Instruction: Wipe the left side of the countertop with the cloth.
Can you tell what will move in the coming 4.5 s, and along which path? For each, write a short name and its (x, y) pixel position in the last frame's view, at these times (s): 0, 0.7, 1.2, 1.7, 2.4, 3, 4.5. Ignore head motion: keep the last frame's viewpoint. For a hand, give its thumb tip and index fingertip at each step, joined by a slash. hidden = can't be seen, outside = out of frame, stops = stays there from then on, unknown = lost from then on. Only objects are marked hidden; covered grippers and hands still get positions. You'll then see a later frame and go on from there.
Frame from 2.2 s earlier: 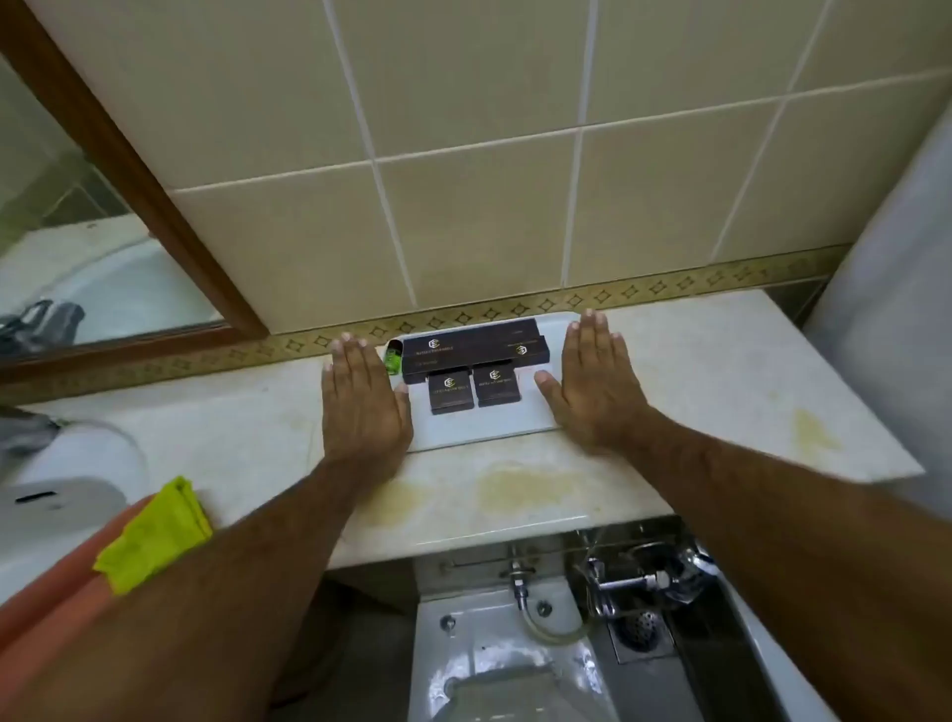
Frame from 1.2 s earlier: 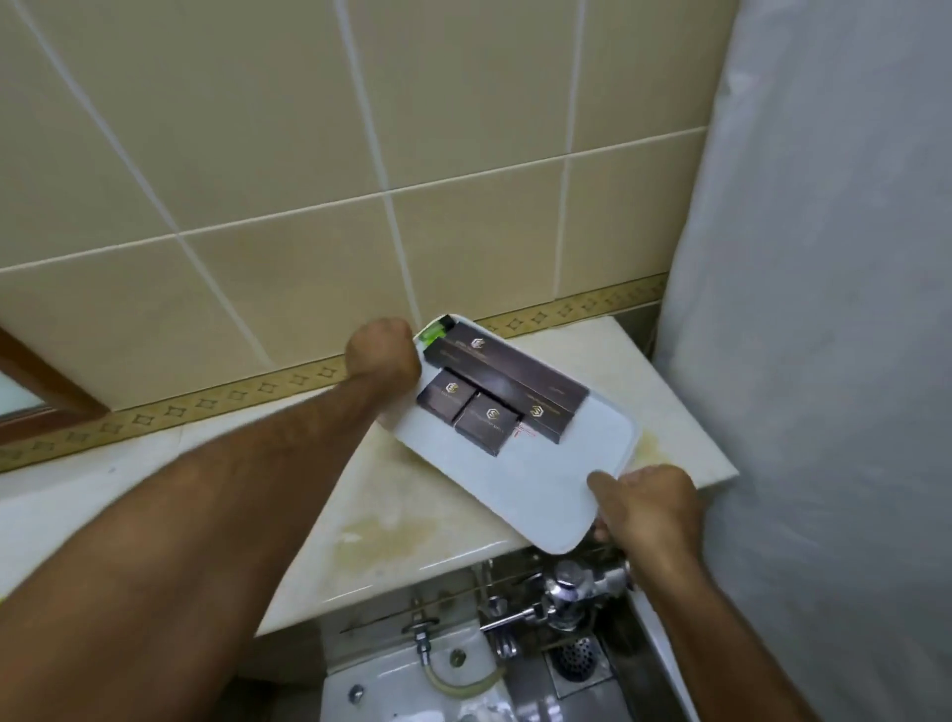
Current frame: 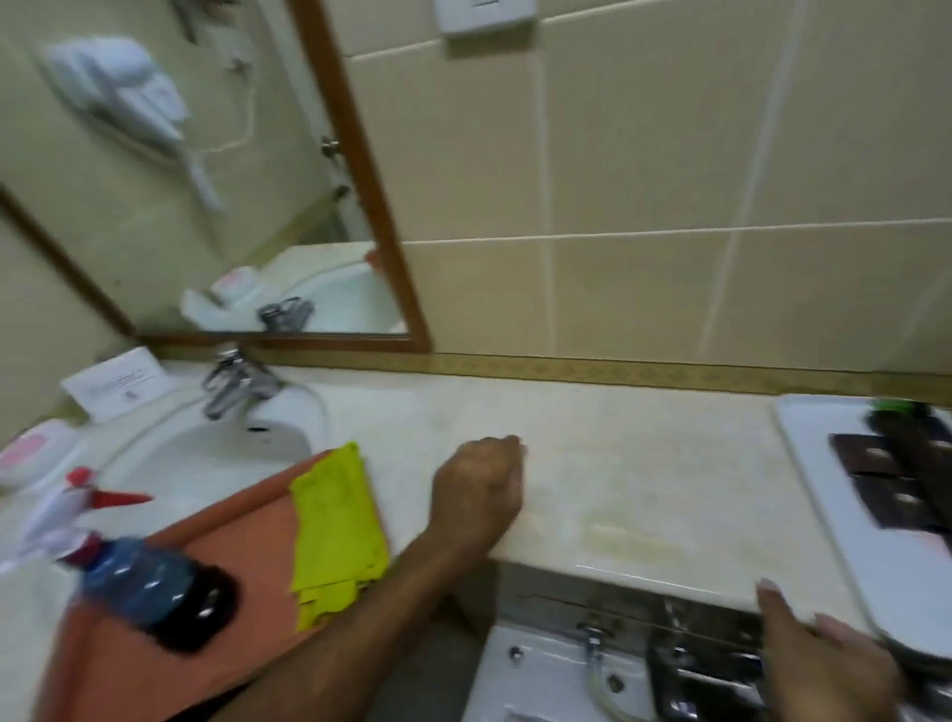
yellow cloth: (336, 533) (340, 529) (313, 537) (433, 450) (446, 456) (493, 469) (755, 527)
left hand: (506, 457)/(507, 460) (344, 476)/(326, 470) (331, 490)/(326, 479) (433, 367)/(436, 353) (394, 477)/(361, 447) (394, 477)/(364, 444) (509, 482)/(497, 439)
right hand: (755, 573)/(760, 604) (378, 526)/(398, 507) (371, 535)/(416, 480) (456, 485)/(465, 482) (420, 463)/(445, 431) (479, 474)/(486, 441) (738, 528)/(746, 487)

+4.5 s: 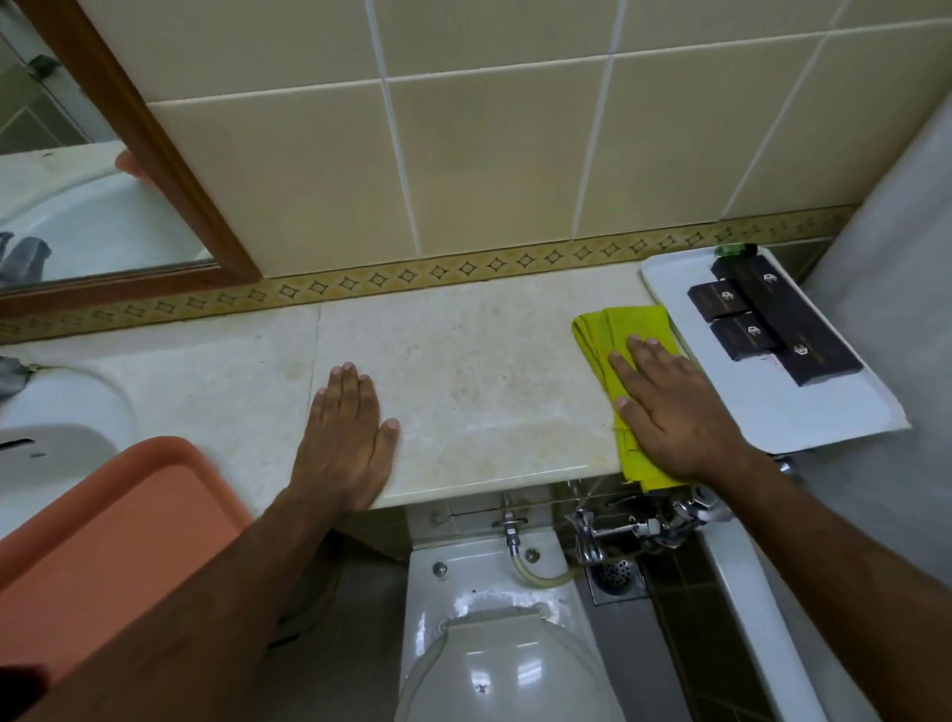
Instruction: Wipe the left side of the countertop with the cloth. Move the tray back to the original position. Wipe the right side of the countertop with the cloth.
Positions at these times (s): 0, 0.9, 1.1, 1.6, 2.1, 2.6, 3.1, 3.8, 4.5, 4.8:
white tray with toiletries: (771, 350) (771, 350) (771, 350) (771, 350) (744, 352) (755, 348) (524, 338) (487, 333) stops
yellow cloth: (637, 390) (308, 418) (277, 441) (322, 435) (322, 435) (322, 435) (322, 435) (325, 467) (642, 389) (694, 356)
left hand: (390, 418)/(362, 372) (182, 506)/(142, 473) (191, 505)/(147, 471) (255, 416)/(209, 372) (657, 269)/(633, 280) (630, 270)/(635, 275) (405, 376)/(395, 390) (289, 377)/(271, 369) (599, 250)/(602, 258) (646, 283)/(639, 271)
right hand: (624, 395)/(621, 355) (278, 437)/(284, 386) (257, 464)/(253, 416) (428, 422)/(432, 391) (819, 427)/(800, 456) (864, 429)/(854, 455) (649, 326)/(655, 339) (577, 323)/(592, 326) (612, 417)/(611, 406) (712, 386)/(718, 379)

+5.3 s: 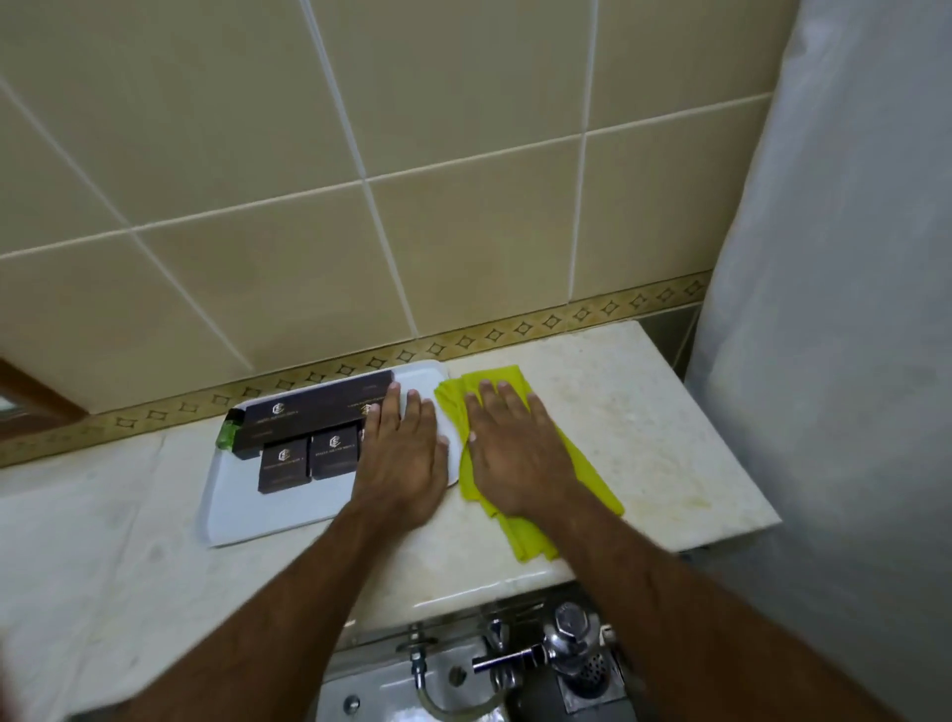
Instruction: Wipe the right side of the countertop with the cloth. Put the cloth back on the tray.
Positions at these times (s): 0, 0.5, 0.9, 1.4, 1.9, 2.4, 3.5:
yellow cloth: (518, 459) (660, 422) (636, 518) (611, 524) (237, 638) (27, 692) outside
left hand: (439, 438)/(427, 402) (443, 432)/(425, 396) (442, 436)/(423, 403) (372, 440)/(354, 394) outside outside outside
right hand: (475, 437)/(474, 402) (621, 403)/(627, 365) (607, 503)/(625, 457) (599, 511)/(607, 463) (232, 649)/(268, 582) (27, 670)/(38, 601) outside

